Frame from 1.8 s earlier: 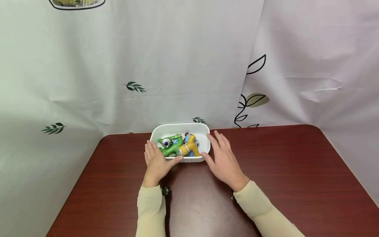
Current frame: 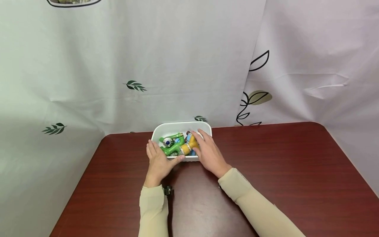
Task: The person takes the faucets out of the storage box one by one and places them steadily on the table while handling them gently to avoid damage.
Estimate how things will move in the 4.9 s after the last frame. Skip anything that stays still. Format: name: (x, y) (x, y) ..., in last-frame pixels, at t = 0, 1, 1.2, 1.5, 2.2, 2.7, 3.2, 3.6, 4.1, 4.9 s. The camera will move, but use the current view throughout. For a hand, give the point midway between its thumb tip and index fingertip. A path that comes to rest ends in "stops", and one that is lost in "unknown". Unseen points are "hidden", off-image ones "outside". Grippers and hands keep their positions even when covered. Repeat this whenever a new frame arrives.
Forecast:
yellow faucet: (191, 145) (192, 145) (193, 144) (195, 144) (197, 145) (198, 145) (200, 143) (202, 140) (208, 136) (216, 134)
right hand: (189, 141) (190, 141) (191, 142) (193, 142) (196, 145) (197, 145) (200, 143) (202, 141) (208, 137) (218, 135)

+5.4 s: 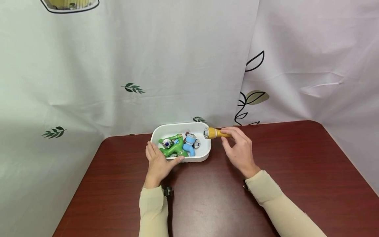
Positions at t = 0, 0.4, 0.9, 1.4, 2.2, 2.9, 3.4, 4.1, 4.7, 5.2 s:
yellow faucet: (218, 134) (223, 134) (224, 138) (223, 140) (224, 141) stops
right hand: (220, 135) (225, 135) (226, 138) (225, 140) (225, 140) (224, 143) (225, 141) (227, 142) (226, 144) (226, 147)

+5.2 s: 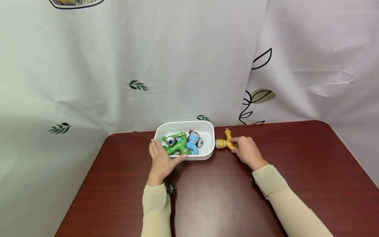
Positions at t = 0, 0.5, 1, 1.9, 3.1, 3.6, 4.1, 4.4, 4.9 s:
right hand: (230, 146) (230, 146) (230, 144) (223, 136) (207, 139) (202, 140) (196, 142) (194, 142) (191, 141)

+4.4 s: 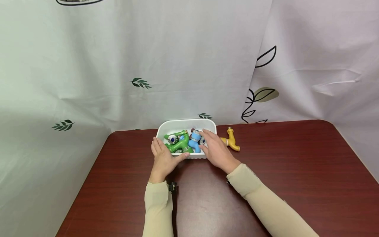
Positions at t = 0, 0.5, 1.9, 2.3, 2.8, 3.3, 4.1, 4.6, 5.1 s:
light blue faucet: (194, 142) (194, 142) (196, 143) (196, 143) (197, 143) (198, 142) (200, 140) (200, 140) (203, 139)
right hand: (196, 140) (193, 139) (195, 141) (196, 142) (197, 142) (198, 141) (202, 139) (203, 138) (206, 137)

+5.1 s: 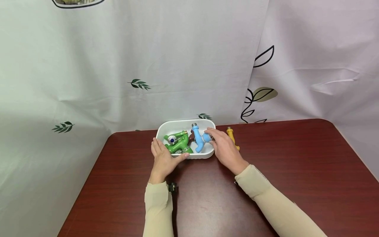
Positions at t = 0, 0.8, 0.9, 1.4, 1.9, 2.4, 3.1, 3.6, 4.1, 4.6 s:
light blue faucet: (202, 139) (207, 139) (208, 139) (213, 138) (218, 136) (223, 135) (232, 135) (238, 136) (243, 137) (247, 138)
right hand: (206, 137) (212, 138) (213, 137) (218, 137) (224, 136) (229, 134) (240, 133) (246, 135) (251, 136) (256, 137)

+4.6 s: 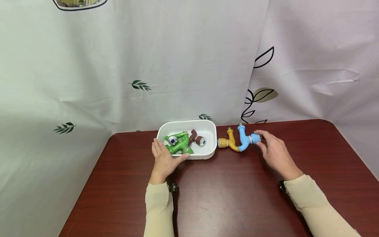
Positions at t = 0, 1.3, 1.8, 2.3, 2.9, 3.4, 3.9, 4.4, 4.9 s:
right hand: (256, 138) (258, 140) (258, 140) (258, 141) (259, 142) (258, 140) (253, 138) (248, 136) (241, 137)

